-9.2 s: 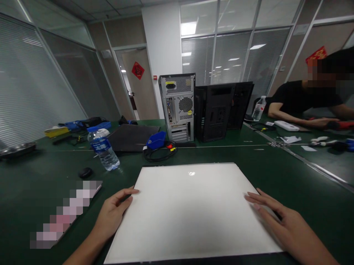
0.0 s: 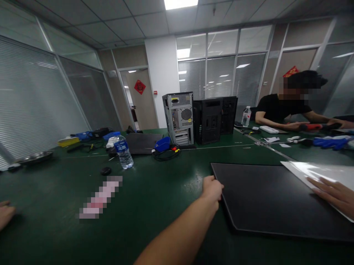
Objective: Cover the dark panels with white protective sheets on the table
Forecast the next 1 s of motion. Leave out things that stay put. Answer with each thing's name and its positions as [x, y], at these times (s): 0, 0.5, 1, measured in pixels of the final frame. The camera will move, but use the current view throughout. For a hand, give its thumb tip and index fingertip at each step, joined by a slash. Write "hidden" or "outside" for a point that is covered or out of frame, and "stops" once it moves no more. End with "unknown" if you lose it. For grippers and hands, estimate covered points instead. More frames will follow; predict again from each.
dark flat display panel: [271, 197] [189, 184] [197, 182]
left hand: [229, 183]/[226, 178] [148, 181]/[150, 173] [152, 187]/[157, 173]

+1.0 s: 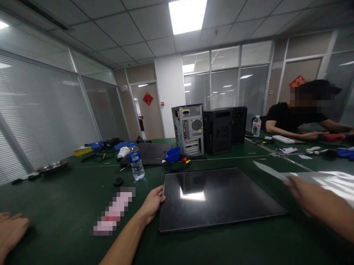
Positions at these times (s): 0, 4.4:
translucent film sheet: [279, 175] [200, 199]
left hand: [169, 200]/[172, 185] [175, 193]/[178, 186]
right hand: [281, 185]/[280, 184] [253, 198]/[258, 200]

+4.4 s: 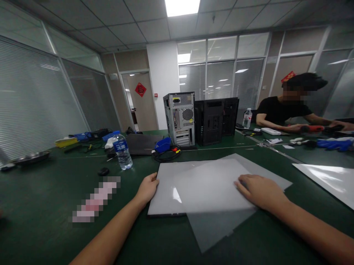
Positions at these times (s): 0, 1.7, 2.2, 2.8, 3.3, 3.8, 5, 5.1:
translucent film sheet: [227, 195] [207, 185] [207, 185] [207, 185] [207, 185] hidden hidden hidden
glossy clear film sheet: hidden hidden [315, 182] [299, 176] [244, 177] [223, 179] [205, 184] [205, 184]
left hand: [160, 181]/[164, 174] [162, 183]/[165, 175] [163, 183]/[165, 175] [162, 184]/[165, 175] [162, 183]/[165, 175] [162, 184]/[165, 175] [158, 188]/[165, 175] [159, 188]/[165, 175]

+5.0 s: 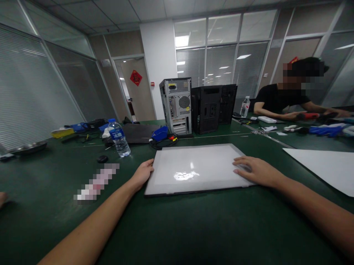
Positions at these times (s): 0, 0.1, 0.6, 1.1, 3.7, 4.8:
dark flat display panel: [199, 169] [199, 169] [199, 169] [199, 169] [200, 169] [199, 185]
opaque white sheet: [327, 168] [327, 168] [327, 168] [327, 168] [304, 161] [223, 160]
right hand: [236, 171]/[232, 164] [236, 173]/[232, 165] [237, 174]/[233, 170] [237, 174]/[231, 162] [258, 163]/[258, 154] [258, 155]/[261, 155]

